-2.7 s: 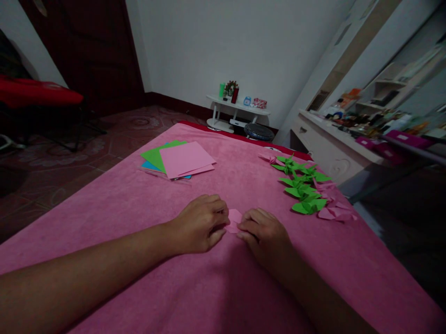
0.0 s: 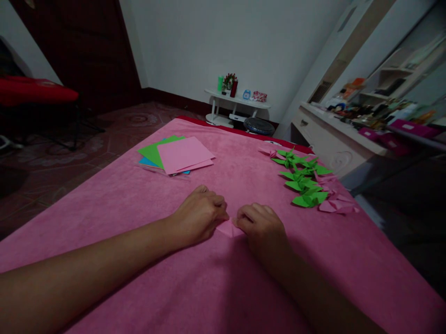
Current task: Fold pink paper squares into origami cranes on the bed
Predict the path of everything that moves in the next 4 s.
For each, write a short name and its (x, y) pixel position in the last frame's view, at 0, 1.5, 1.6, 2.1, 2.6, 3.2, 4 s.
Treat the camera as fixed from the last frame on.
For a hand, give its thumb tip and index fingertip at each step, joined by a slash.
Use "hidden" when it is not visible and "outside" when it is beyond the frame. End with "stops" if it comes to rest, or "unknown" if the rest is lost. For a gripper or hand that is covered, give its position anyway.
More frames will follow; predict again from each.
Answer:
partly folded pink origami paper: (231, 226) (241, 223) stops
left hand: (223, 217)/(224, 224) (235, 222)/(231, 219) (237, 222)/(234, 218) (236, 224)/(235, 224) (231, 222)/(235, 219) (230, 217)/(234, 221) (235, 222)/(234, 221)
right hand: (238, 220)/(238, 226) (245, 225)/(242, 224) (246, 224)/(242, 224) (246, 225)/(239, 224) (250, 223)/(244, 225) (250, 223)/(245, 226) (247, 224)/(244, 228)

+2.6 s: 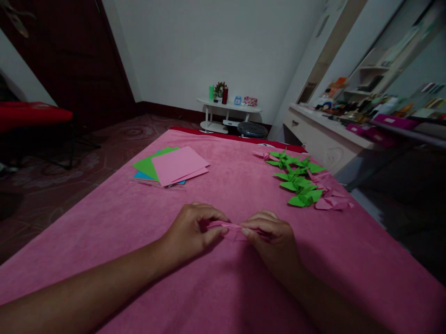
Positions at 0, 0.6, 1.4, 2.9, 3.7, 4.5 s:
partly folded pink origami paper: (234, 228) (233, 231) (234, 231) (231, 232) (232, 232) (233, 187)
left hand: (227, 229)/(231, 226) (225, 225)/(229, 228) (231, 229)/(229, 228) (232, 228)/(234, 232) (231, 224)/(232, 230) (231, 182)/(232, 184)
right hand: (246, 228)/(239, 231) (245, 228)/(240, 232) (242, 230)/(240, 234) (235, 231)/(237, 238) (237, 227)/(238, 234) (236, 183)/(235, 182)

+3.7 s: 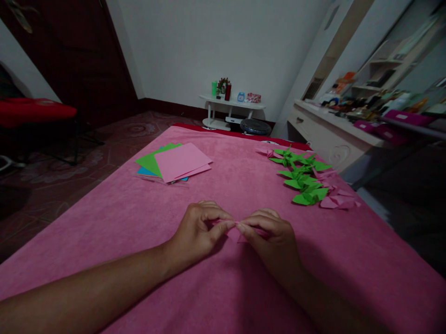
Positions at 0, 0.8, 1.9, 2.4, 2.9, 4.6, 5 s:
partly folded pink origami paper: (236, 229) (237, 184) (229, 208) (225, 214) stops
left hand: (235, 221)/(236, 227) (235, 179)/(236, 181) (223, 201)/(225, 202) (218, 205)/(225, 207) (216, 219)/(222, 220) unknown
right hand: (241, 224)/(242, 231) (240, 180)/(239, 179) (239, 196)/(242, 203) (233, 223)/(228, 218) (231, 219)/(228, 220) (227, 217)/(226, 216) (229, 214)/(228, 220)

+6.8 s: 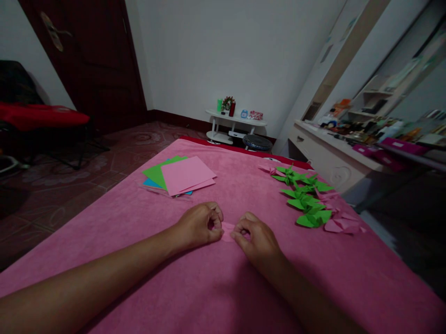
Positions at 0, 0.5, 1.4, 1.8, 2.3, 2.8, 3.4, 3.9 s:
left hand: (218, 231)/(217, 235) (220, 231)/(217, 236) (211, 231)/(230, 230) (217, 234)/(228, 236) (221, 242)/(227, 238) (224, 236)/(231, 234) (230, 227)/(222, 237) (228, 236)/(227, 233)
right hand: (236, 232)/(237, 237) (238, 234)/(239, 238) (247, 238)/(237, 227) (244, 237)/(230, 237) (235, 236)/(229, 238) (234, 240)/(231, 235) (236, 227)/(235, 235) (234, 236)/(232, 234)

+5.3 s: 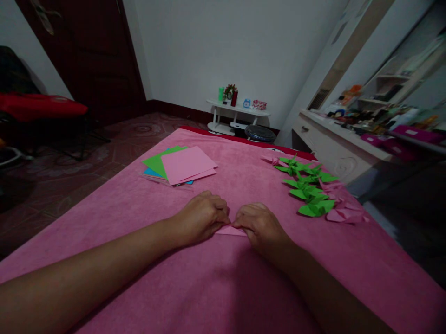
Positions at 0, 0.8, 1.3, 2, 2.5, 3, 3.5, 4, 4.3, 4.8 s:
partly folded pink origami paper: (231, 229) (230, 229) (231, 230) (240, 204) (235, 210) (236, 214) (234, 219) (231, 224) (232, 226) (233, 231)
left hand: (227, 223)/(228, 228) (225, 222)/(226, 221) (222, 225)/(224, 224) (230, 196)/(224, 178) (236, 199)/(232, 212) (238, 210)/(237, 209) (240, 216)/(238, 217) (241, 219)/(236, 222) (241, 221)/(233, 225) (246, 234)/(234, 231)
right hand: (240, 223)/(232, 229) (242, 227)/(237, 231) (240, 230)/(235, 225) (247, 205)/(245, 208) (242, 210)/(241, 219) (242, 213)/(242, 223) (242, 218)/(242, 229) (242, 215)/(243, 223) (242, 213)/(242, 219) (245, 215)/(247, 227)

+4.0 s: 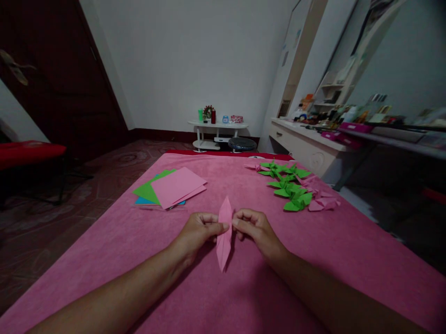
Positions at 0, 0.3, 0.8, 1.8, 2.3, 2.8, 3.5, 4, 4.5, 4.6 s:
partly folded pink origami paper: (224, 233) (225, 235) (227, 239) (223, 218) (225, 220) (226, 223) (226, 229) (220, 217) stops
left hand: (232, 226)/(229, 230) (233, 228)/(227, 234) (238, 238)/(228, 239) (227, 216)/(226, 221) (228, 219)/(226, 219) (226, 217)/(226, 221) (227, 219)/(224, 228) (224, 216)/(222, 226) (223, 216)/(219, 221) (223, 216)/(219, 222)
right hand: (232, 222)/(235, 229) (232, 220)/(234, 226) (236, 222)/(239, 233) (232, 217)/(234, 221) (232, 219)/(230, 222) (233, 219)/(233, 226) (230, 223)/(234, 232) (223, 224)/(227, 229) (224, 222)/(229, 233) (224, 223)/(228, 233)

